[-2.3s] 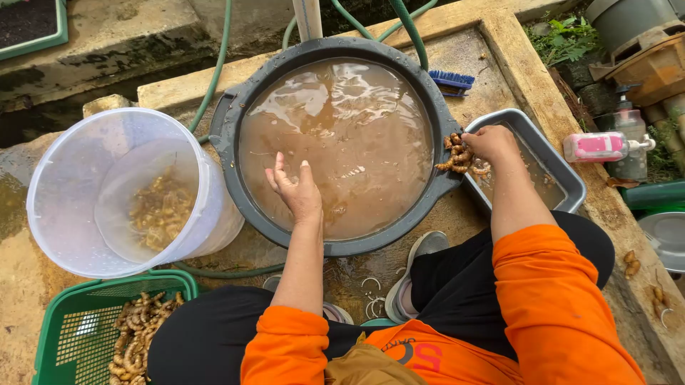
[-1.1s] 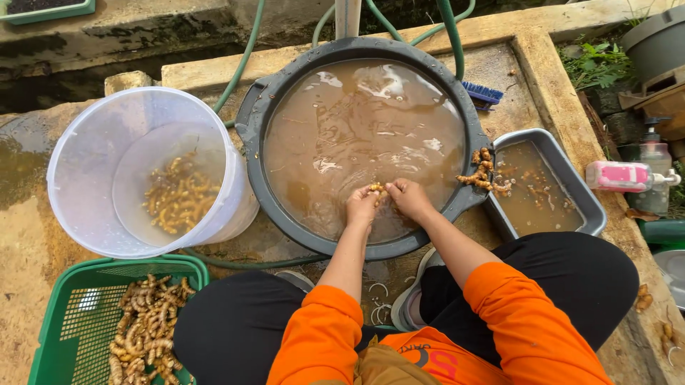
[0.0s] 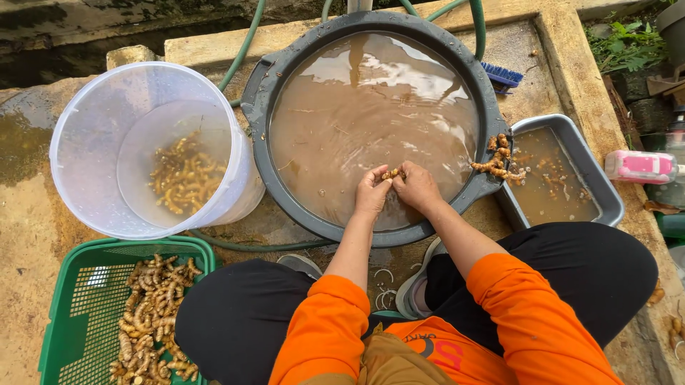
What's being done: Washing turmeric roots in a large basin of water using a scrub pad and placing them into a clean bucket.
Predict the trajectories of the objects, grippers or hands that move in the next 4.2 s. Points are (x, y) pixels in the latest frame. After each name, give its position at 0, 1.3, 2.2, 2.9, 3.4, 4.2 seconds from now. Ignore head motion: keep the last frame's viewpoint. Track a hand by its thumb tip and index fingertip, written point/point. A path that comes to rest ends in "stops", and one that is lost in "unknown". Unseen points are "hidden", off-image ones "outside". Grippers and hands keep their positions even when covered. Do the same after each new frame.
left hand: (390, 179)/(388, 166) (387, 182)/(387, 180) (381, 177)/(382, 169) (389, 174)/(387, 170) (378, 171)/(386, 175) (388, 176)/(387, 170)
right hand: (397, 176)/(401, 173) (390, 181)/(395, 182) (393, 175)/(386, 166) (393, 163)/(388, 173) (387, 174)/(388, 169) (391, 171)/(396, 169)

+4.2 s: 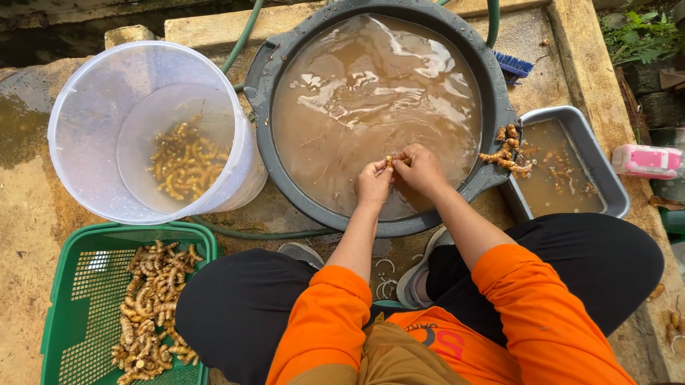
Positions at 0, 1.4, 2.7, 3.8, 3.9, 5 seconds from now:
small knobby turmeric root: (391, 160) (378, 168) (380, 151) (381, 149) (381, 148) (369, 167)
left hand: (391, 167)/(390, 161) (365, 157)/(383, 172) (383, 155)/(378, 140) (378, 149)/(365, 132) (380, 150)/(368, 132) (358, 152)/(372, 160)
right hand: (395, 162)/(400, 160) (400, 175)/(400, 170) (406, 149)/(398, 135) (389, 158)/(388, 149) (389, 157)/(389, 150) (406, 169)/(409, 167)

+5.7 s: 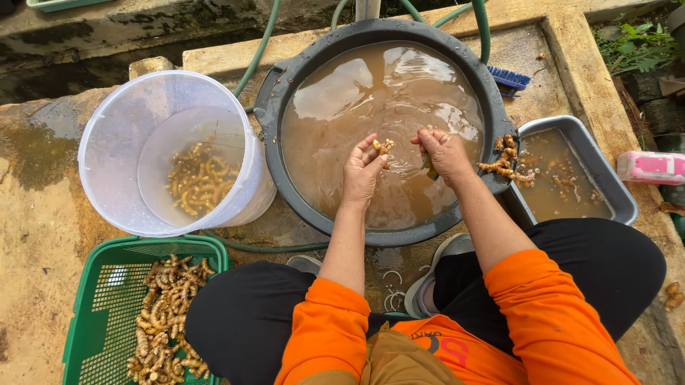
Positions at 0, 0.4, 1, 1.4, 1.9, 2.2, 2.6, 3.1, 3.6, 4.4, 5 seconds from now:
small knobby turmeric root: (382, 150) (390, 149) (376, 182) (363, 176) (367, 179) (369, 182) (371, 184) (381, 173) (375, 160) (374, 156) (258, 116)
yellow and green scrub pad: (429, 166) hidden hidden hidden hidden hidden hidden hidden (413, 170) (401, 169) (409, 170)
left hand: (385, 156)/(372, 134) (387, 157)/(381, 139) (369, 180)/(366, 178) (364, 178)/(367, 169) (377, 194)/(374, 183) (382, 180)/(376, 180) (374, 187)/(372, 171) (376, 167)/(375, 157) (383, 167)/(375, 150) (380, 157)/(372, 145) (260, 108)/(252, 111)
right hand: (417, 138)/(412, 140) (393, 153)/(395, 145) (386, 176)/(390, 180) (401, 191)/(401, 184) (394, 195)/(397, 193) (391, 173)/(394, 172) (395, 179)/(396, 173) (412, 178)/(409, 175) (403, 150)/(399, 145) (389, 160)/(389, 151) (394, 152)/(393, 149)

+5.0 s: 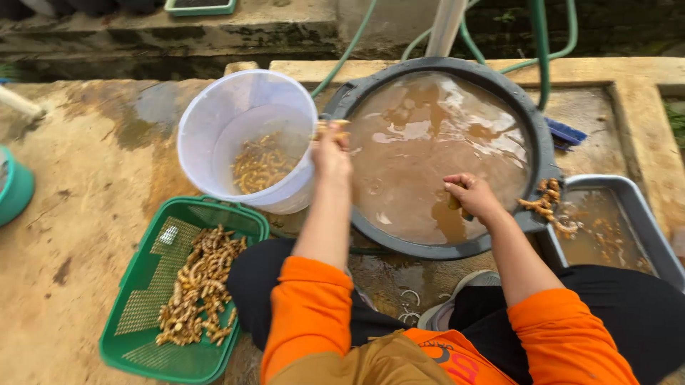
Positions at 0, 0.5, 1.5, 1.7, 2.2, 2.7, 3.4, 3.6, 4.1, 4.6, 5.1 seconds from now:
branched turmeric root: (550, 188) (550, 188) (583, 152) (515, 149) (420, 192) (428, 191) (441, 189) (443, 189) (438, 195) (428, 187) (429, 192)
yellow and green scrub pad: (458, 204) hidden hidden (527, 179) (456, 188) hidden hidden hidden (445, 219) (442, 196) hidden
left hand: (334, 124)/(326, 126) (328, 119)/(295, 126) (411, 148)/(395, 141) (444, 160)/(440, 152) (418, 191)/(416, 185) (418, 206)/(416, 204) (433, 194)/(435, 185) (436, 193)/(437, 183) (433, 194)/(437, 185) (420, 182)/(428, 187) (423, 188)/(432, 191)
right hand: (447, 185)/(445, 182) (576, 175)/(586, 172) (593, 157)/(589, 159) (528, 148)/(521, 150) (450, 187)/(457, 172) (439, 220)/(431, 214) (440, 196)/(441, 185) (443, 194)/(444, 186) (445, 199)/(445, 202) (429, 198)/(433, 180) (427, 200)/(432, 190)

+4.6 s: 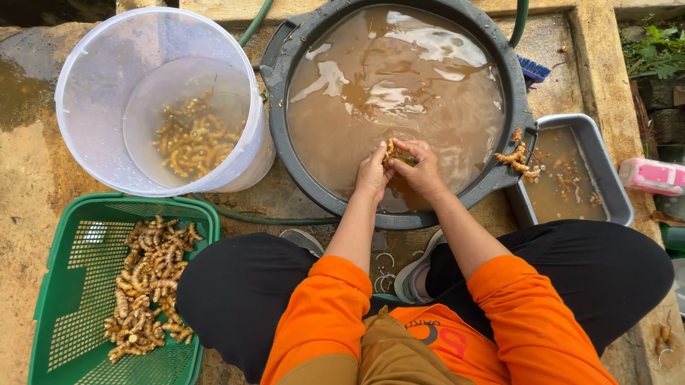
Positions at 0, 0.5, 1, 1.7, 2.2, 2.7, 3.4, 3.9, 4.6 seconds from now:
branched turmeric root: (390, 150) (390, 157) (378, 154) (394, 156) (397, 153) (409, 157) (398, 157) (408, 160) (400, 158)
yellow and green scrub pad: (406, 159) hidden hidden (403, 164) (427, 141) (422, 152) (429, 147) (419, 154) (419, 171)
left hand: (380, 143)/(388, 147) (384, 150)/(394, 151) (379, 150)/(382, 149) (397, 159)/(397, 149) (400, 161)/(403, 152) (408, 166)/(412, 156) (403, 166)/(404, 164) (408, 174)/(410, 170) (395, 166)/(402, 151)
right hand: (392, 163)/(395, 141) (389, 167)/(395, 155) (395, 172)/(400, 166) (398, 155)/(396, 135) (443, 128)/(441, 121) (427, 138)/(417, 139) (441, 132)/(433, 133) (424, 138)/(417, 146) (422, 140)/(416, 150)

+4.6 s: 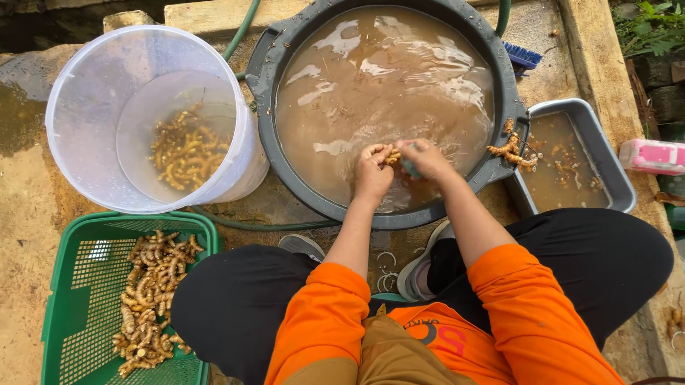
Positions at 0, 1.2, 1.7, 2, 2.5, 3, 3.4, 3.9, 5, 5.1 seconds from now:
branched turmeric root: (391, 156) (389, 150) (390, 153) (386, 153) (360, 142) (381, 145) (383, 148) (385, 148) (393, 157) (387, 153)
yellow and green scrub pad: (411, 168) (402, 157) (401, 171) (401, 172) (413, 158) (397, 166) (397, 171) (401, 155) (413, 176) (409, 171)
left hand: (386, 165)/(392, 149) (383, 152)/(384, 147) (382, 153)/(387, 149) (378, 151)/(382, 148) (360, 147)/(356, 137) (380, 151)/(378, 146) (384, 155)/(379, 149) (386, 153)/(383, 150) (388, 159)/(393, 154) (384, 157)/(386, 151)
right hand: (411, 136)/(407, 147) (391, 156)/(390, 142) (388, 161)/(394, 158) (388, 163)/(389, 151) (407, 147)/(403, 138) (384, 150)/(385, 144) (393, 151)/(385, 142) (394, 153)/(393, 143) (400, 146)/(401, 159) (403, 140)/(395, 154)

